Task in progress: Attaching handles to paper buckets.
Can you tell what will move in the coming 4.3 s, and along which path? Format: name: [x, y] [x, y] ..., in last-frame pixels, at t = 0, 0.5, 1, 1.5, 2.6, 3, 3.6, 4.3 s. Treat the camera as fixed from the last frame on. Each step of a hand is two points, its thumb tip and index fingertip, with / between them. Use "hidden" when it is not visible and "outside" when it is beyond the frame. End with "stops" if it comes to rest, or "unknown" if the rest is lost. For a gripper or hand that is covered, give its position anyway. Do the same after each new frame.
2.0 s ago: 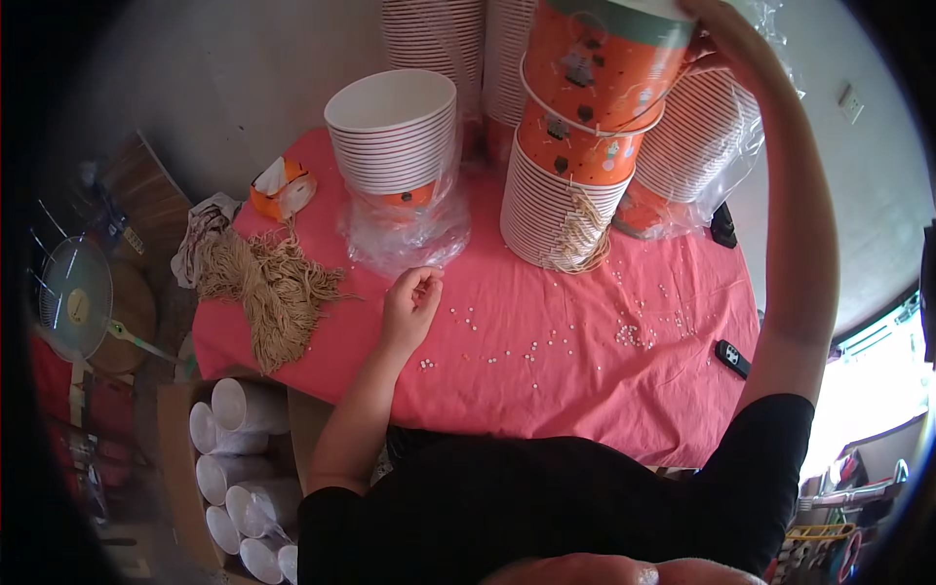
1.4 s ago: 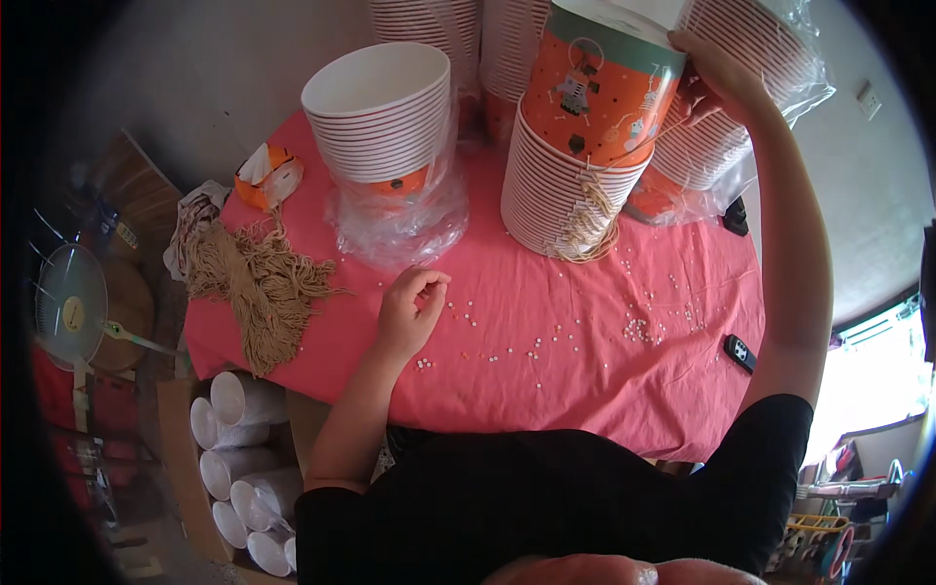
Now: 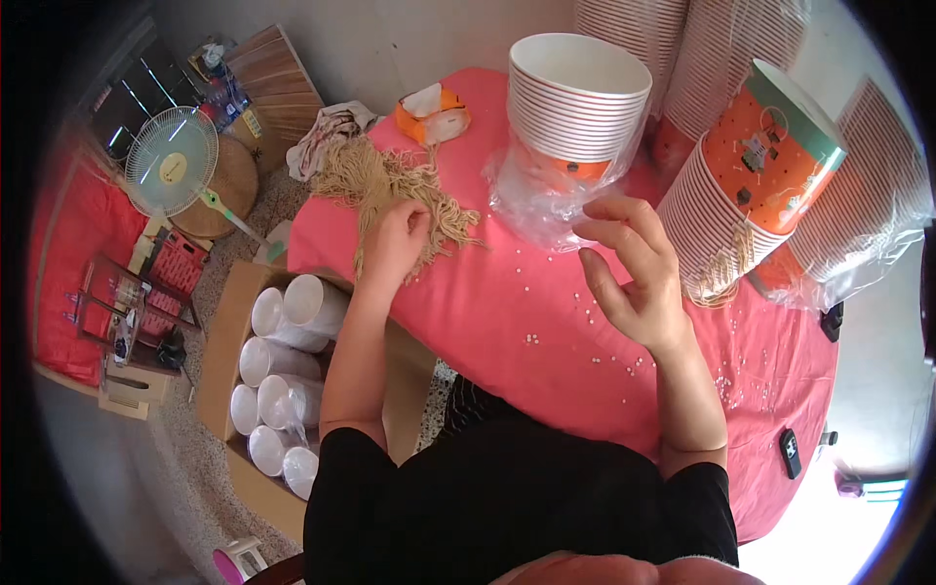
orange Halloween paper bucket: [579, 70] [575, 68] [570, 60] [567, 20] [559, 270] [569, 270] [623, 258] [613, 260]
left hand: [430, 218]/[425, 214] [502, 220]/[497, 198] [586, 204]/[604, 154] [567, 180]/[585, 141] [511, 276]/[495, 211] [508, 315]/[493, 213] [440, 229]/[440, 223] [482, 228]/[475, 224]
right hand: [590, 256]/[588, 228] [609, 96]/[610, 97] [596, 87]/[605, 88] [604, 36]/[609, 30] [642, 223]/[616, 216] [652, 286]/[640, 253] [607, 320]/[613, 307] [607, 290]/[604, 264]

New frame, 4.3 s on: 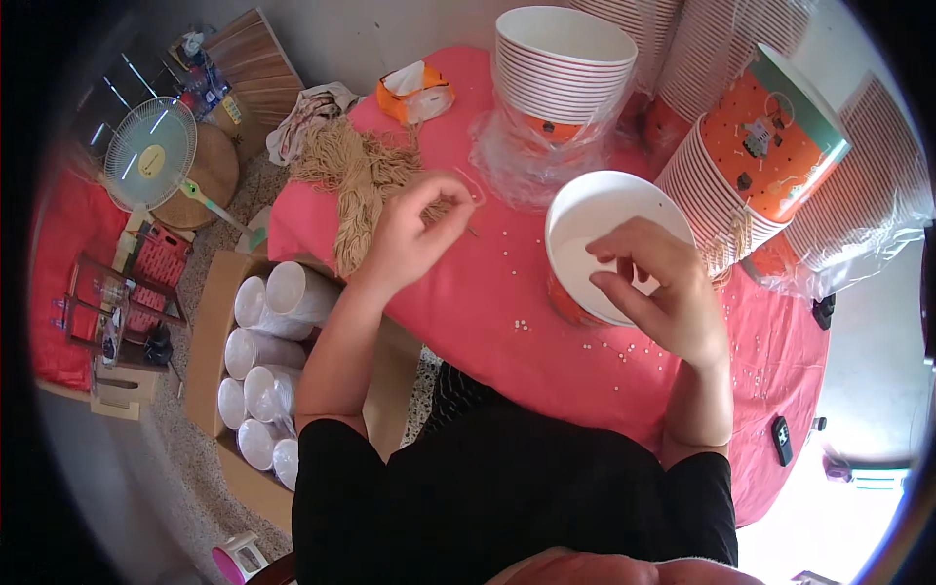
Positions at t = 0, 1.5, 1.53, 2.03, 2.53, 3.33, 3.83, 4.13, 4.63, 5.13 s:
tan twine string: [469, 190] [553, 310] [553, 310] [555, 303] [565, 297] [641, 297] [604, 307] [598, 299] [591, 289] [609, 295]
left hand: [468, 211]/[461, 206] [558, 313]/[551, 308] [559, 312]/[551, 307] [565, 306]/[554, 300] [565, 305]/[556, 294] [496, 296]/[506, 293] [516, 305]/[532, 286] [534, 274]/[535, 263] [551, 254]/[550, 248] [566, 275]/[566, 269]
right hand: [604, 278]/[601, 250] [597, 291]/[596, 289] [597, 288]/[596, 287] [598, 286]/[594, 281] [609, 276]/[599, 272] [906, 356]/[898, 363] [634, 334]/[646, 310] [622, 321]/[630, 311] [618, 303]/[624, 299] [603, 261]/[601, 250]

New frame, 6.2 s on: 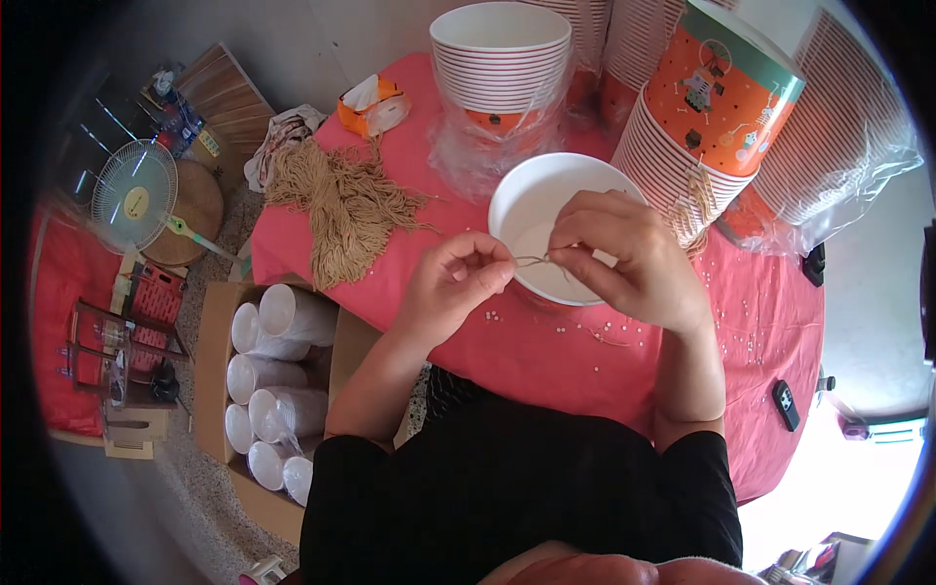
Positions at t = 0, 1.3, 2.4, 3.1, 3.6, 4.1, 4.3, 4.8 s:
tan twine string: [559, 275] [554, 312] [557, 297] [522, 242] [515, 247] [557, 224] [566, 215] [587, 238]
left hand: [507, 267]/[510, 259] [508, 271]/[504, 263] [495, 267]/[499, 262] [498, 249]/[498, 234] [500, 255]/[502, 243] [489, 266]/[491, 256] [479, 276]/[481, 255] [498, 225]/[491, 210]
right hand: [563, 259]/[566, 251] [530, 268]/[534, 268] [541, 241]/[546, 229] [552, 252]/[544, 227] [548, 266]/[538, 241] [609, 230]/[613, 195] [613, 216]/[614, 186] [644, 279]/[642, 246]

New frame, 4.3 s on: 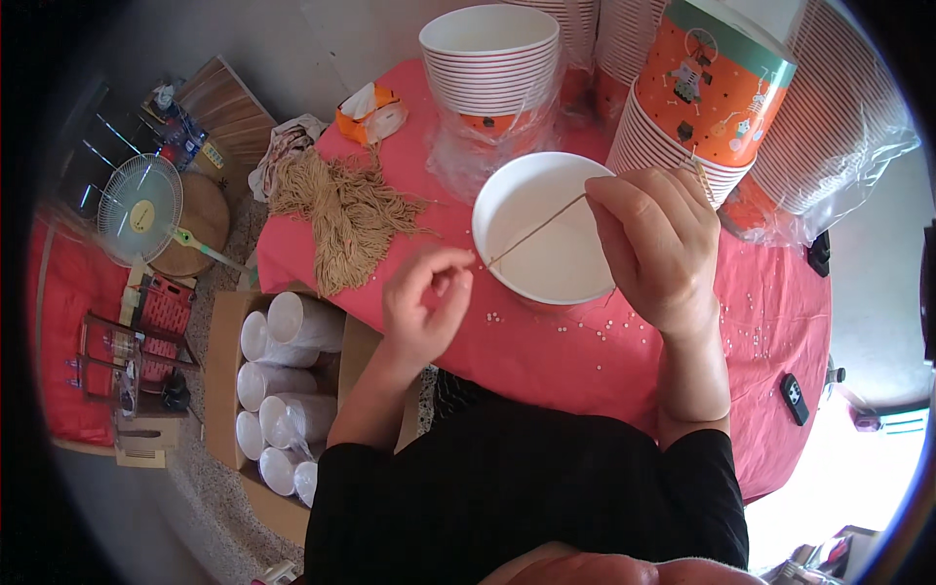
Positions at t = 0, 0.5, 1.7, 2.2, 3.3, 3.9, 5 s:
orange Halloween paper bucket: [551, 231] [564, 226] [578, 223] [578, 223] [587, 211] [589, 211] [577, 217]
tan twine string: [556, 215] [572, 237] [591, 206] [552, 198] [585, 186] hidden [582, 195]
left hand: [476, 279]/[478, 259] [494, 228]/[487, 213] [485, 263]/[492, 258] [518, 255]/[517, 250] [525, 301]/[541, 292] [524, 307]/[539, 295] [522, 275]/[519, 269]
right hand: [603, 215]/[601, 185] [632, 277]/[629, 243] [651, 152]/[648, 141] [543, 275]/[523, 236] [587, 294]/[590, 288] unknown

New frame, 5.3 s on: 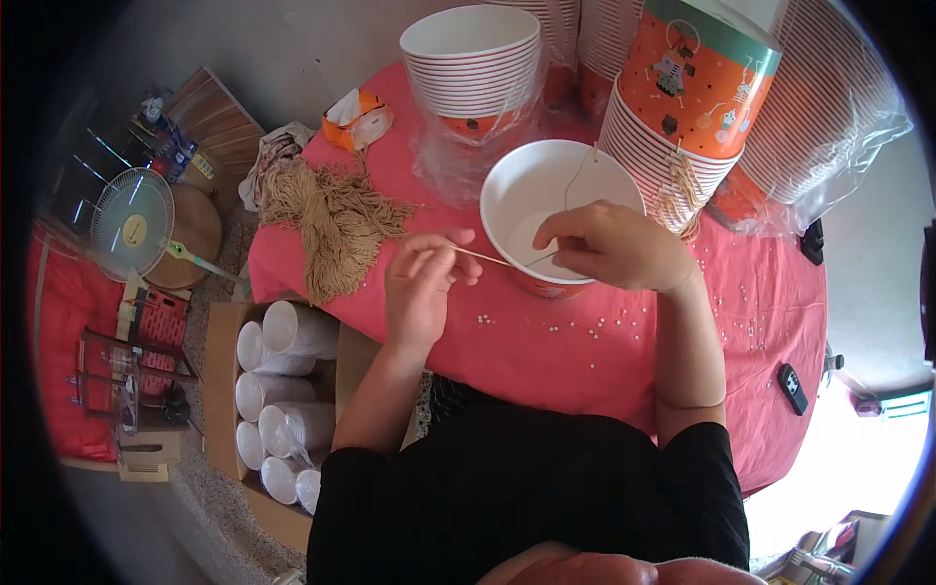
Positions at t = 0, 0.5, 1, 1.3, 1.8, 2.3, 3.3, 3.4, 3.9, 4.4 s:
tan twine string: [565, 202] [515, 258] [517, 242] [512, 246] [522, 255] [518, 265] [514, 265] [510, 263] stops
left hand: [444, 250]/[451, 241] [503, 246]/[504, 231] [498, 243]/[507, 241] [498, 244]/[509, 240] [501, 256]/[506, 252] [505, 262]/[511, 254] [499, 261]/[498, 256] [493, 255]/[490, 253] [480, 254]/[480, 255] [481, 248]/[485, 249]
right hand: [557, 260]/[549, 250] [557, 252]/[551, 248] [548, 228]/[541, 214] [538, 244]/[536, 237] [554, 241]/[550, 238] [530, 249]/[529, 245] [524, 265]/[531, 273] [519, 253]/[528, 255] [510, 260]/[508, 251] [512, 251]/[507, 242]

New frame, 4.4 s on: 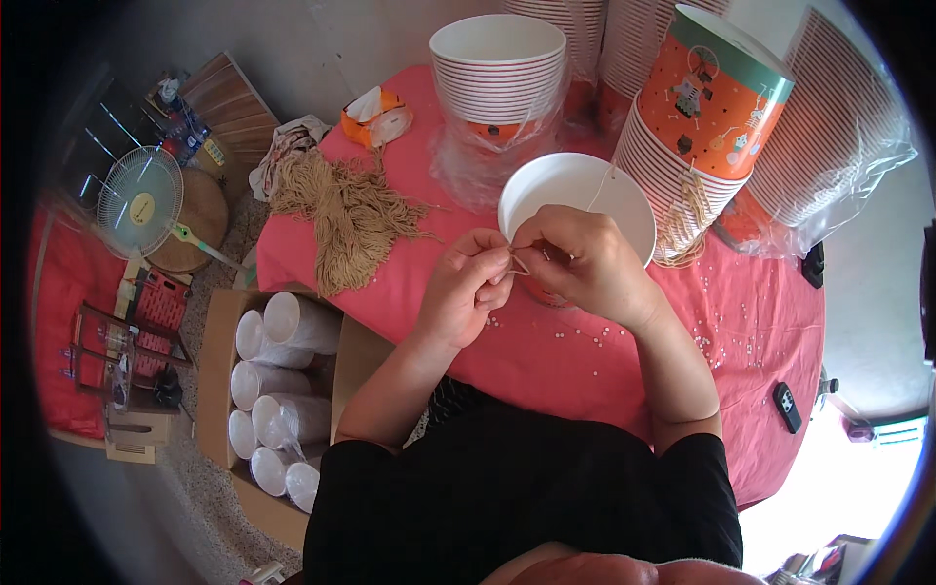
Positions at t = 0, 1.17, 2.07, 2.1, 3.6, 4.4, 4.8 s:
orange Halloween paper bucket: [576, 227] [576, 227] [576, 227] [576, 227] [527, 259] [756, 42] [716, 78]
tan twine string: [519, 263] [535, 242] [566, 222] [566, 222] [520, 227] [774, 109] [750, 137]
left hand: [499, 250]/[502, 251] [525, 248]/[523, 238] [508, 271]/[510, 260] [508, 270]/[510, 260] [450, 210]/[460, 207] [516, 248]/[522, 242] [520, 256]/[524, 251]
right hand: [529, 254]/[525, 245] [548, 248]/[550, 237] [604, 203]/[616, 196] [604, 203]/[615, 196] [585, 328]/[567, 268] unknown

